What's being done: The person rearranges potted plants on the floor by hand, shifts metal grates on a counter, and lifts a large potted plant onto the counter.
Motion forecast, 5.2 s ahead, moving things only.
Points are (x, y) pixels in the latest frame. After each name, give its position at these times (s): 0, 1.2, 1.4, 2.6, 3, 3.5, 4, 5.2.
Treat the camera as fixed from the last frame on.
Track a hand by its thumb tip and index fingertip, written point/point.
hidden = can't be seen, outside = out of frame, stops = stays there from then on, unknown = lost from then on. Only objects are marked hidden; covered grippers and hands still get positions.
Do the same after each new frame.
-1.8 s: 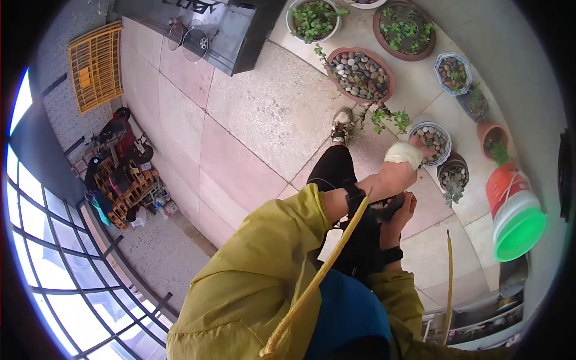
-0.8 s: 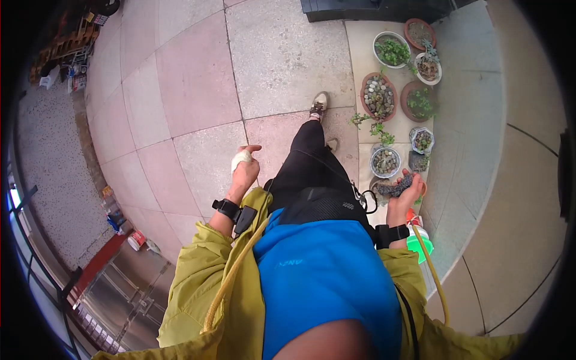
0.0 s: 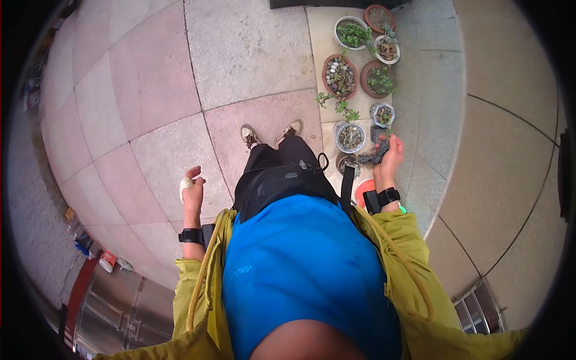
dark gray cleaning rag: (374, 154) (350, 47) (338, 100) (284, 236) (251, 269) (236, 262) (195, 234) (162, 63)
left hand: (200, 179)/(198, 167) (171, 137)/(172, 130) (147, 111)/(150, 104) (161, 114)/(168, 104) (160, 165)/(166, 155) (114, 174)/(117, 165) (85, 160)/(86, 153) (86, 7)/(89, 3)
right hand: (393, 135)/(391, 135) (362, 19)/(359, 21) (360, 75)/(356, 77) (308, 232)/(307, 231) (268, 270)/(267, 269) (251, 262)/(250, 260) (207, 230)/(209, 229) (184, 46)/(182, 50)

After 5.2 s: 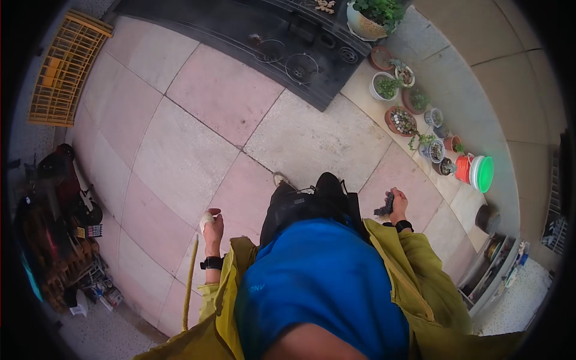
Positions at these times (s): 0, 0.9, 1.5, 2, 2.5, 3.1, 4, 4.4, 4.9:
dark gray cleaning rag: (385, 204) (341, 92) (295, 77) (300, 76) (298, 84) hidden hidden hidden hidden
round wire fan grille: (269, 51) (269, 51) (269, 51) (273, 51) (243, 48) (221, 23) stops
round wire fan grille: (301, 68) (301, 68) (301, 68) (302, 67) (300, 75) (237, 30) (243, 29) stops
left hand: (218, 212)/(217, 207) (212, 60)/(216, 56) (251, 53)/(249, 53) (263, 52)/(263, 54) (235, 50)/(235, 53) (217, 27)/(218, 28) (219, 22)/(218, 23) (295, 7)/(293, 9) (295, 14)/(295, 15)
right hand: (394, 185)/(393, 188) (351, 77)/(349, 80) (300, 68)/(299, 71) (304, 68)/(303, 70) (302, 76)/(304, 79) (244, 31)/(245, 33) (249, 26)/(249, 29) (264, 44)/(263, 47) (272, 54)/(270, 58)

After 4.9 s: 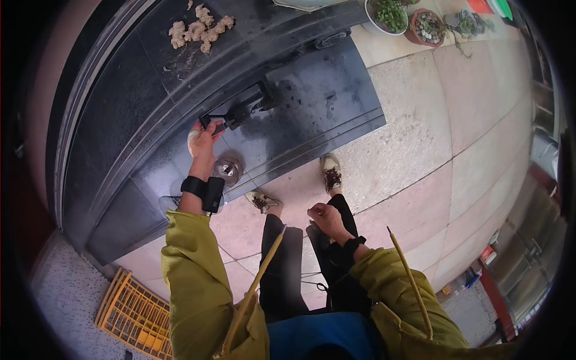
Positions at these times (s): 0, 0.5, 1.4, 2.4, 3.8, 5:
dark gray cleaning rag: hidden hidden hidden (303, 263) (391, 180) (395, 176)
black plastic stand frame: (238, 106) (208, 119) stops
round black plastic cover: (331, 40) (331, 40) (331, 40) (331, 40) (331, 40) (359, 43)
left hand: (213, 118)/(212, 115) (177, 138)/(179, 136) (189, 207)/(184, 198) (269, 231)/(270, 226) (285, 62)/(275, 60) (361, 49)/(356, 43)
right hand: (310, 209)/(313, 210) (305, 214)/(308, 214) (261, 231)/(263, 231) (278, 237)/(278, 230) (388, 156)/(385, 157) (395, 155)/(392, 157)

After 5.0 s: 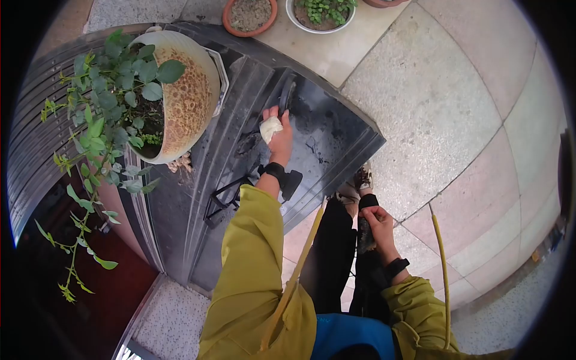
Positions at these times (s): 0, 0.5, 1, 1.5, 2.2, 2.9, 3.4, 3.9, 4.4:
dark gray cleaning rag: (365, 234) (362, 236) (362, 238) (354, 273) (265, 340) (263, 289) (256, 255) (236, 254) hidden
round black plastic cover: (286, 95) (274, 102) (275, 108) (275, 108) (275, 108) (275, 108) (275, 108) (275, 108) hidden
left hand: (285, 110)/(277, 106) (263, 115)/(256, 114) (259, 117)/(251, 119) (304, 207)/(305, 195) (225, 293)/(226, 289) (184, 206)/(184, 206) (184, 219)/(180, 218) (173, 214)/(168, 208) (149, 185)/(158, 174)
right hand: (366, 209)/(364, 210) (363, 209)/(361, 211) (364, 211)/(362, 212) (353, 243)/(353, 240) (239, 322)/(245, 317) (240, 267)/(240, 251) (225, 224)/(233, 201) (196, 200)/(205, 193) (145, 73)/(152, 63)

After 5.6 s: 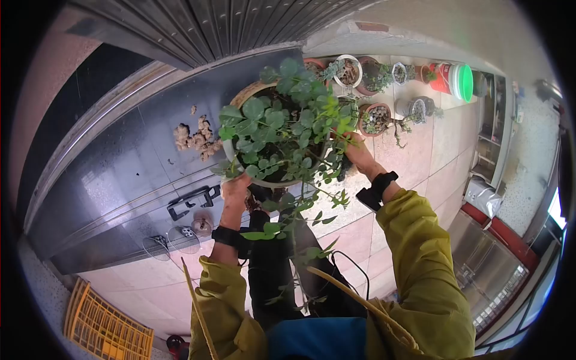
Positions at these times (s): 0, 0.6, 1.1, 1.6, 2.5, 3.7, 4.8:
large ceramic pot with leafy plant: (277, 133) (256, 141) (249, 142) (258, 138) (280, 131) (277, 129) (286, 140)
left hand: (249, 167)/(245, 165) (220, 187)/(221, 179) (211, 187)/(213, 182) (219, 174)/(213, 162) (247, 162)/(218, 143) (243, 155)/(217, 136) (279, 135)/(281, 131)
right hand: (337, 138)/(331, 136) (327, 147)/(322, 131) (317, 121)/(320, 106) (318, 130)/(322, 114) (328, 146)/(326, 137) (313, 151)/(314, 139) (292, 181)/(295, 167)

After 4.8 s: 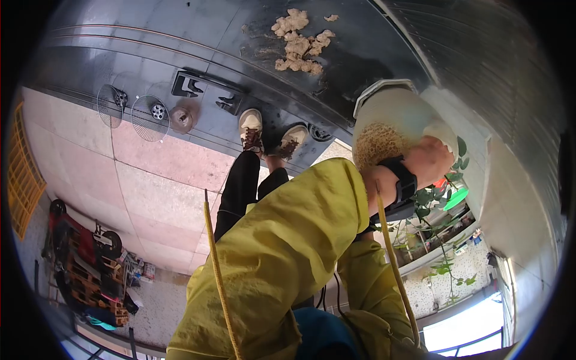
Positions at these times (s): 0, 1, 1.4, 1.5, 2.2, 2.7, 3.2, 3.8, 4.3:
large ceramic pot with leafy plant: (398, 148) (402, 135) (399, 122) (397, 123) (407, 113) (392, 99) (393, 98) (400, 116) (414, 124)
left hand: (438, 165)/(436, 161) (417, 116)/(436, 102) (394, 97)/(415, 76) (393, 95)/(413, 72) (347, 38)/(348, 33) (315, 39)/(312, 37) (317, 41)/(314, 40) (354, 36)/(353, 37) (388, 95)/(391, 68)
right hand: (359, 177)/(366, 166) (377, 179)/(384, 168) (382, 182)/(386, 168) (382, 182)/(386, 168) (408, 168)/(417, 170) (400, 173)/(409, 172) (402, 173)/(412, 171) (404, 171)/(410, 171) (407, 169)/(411, 167)

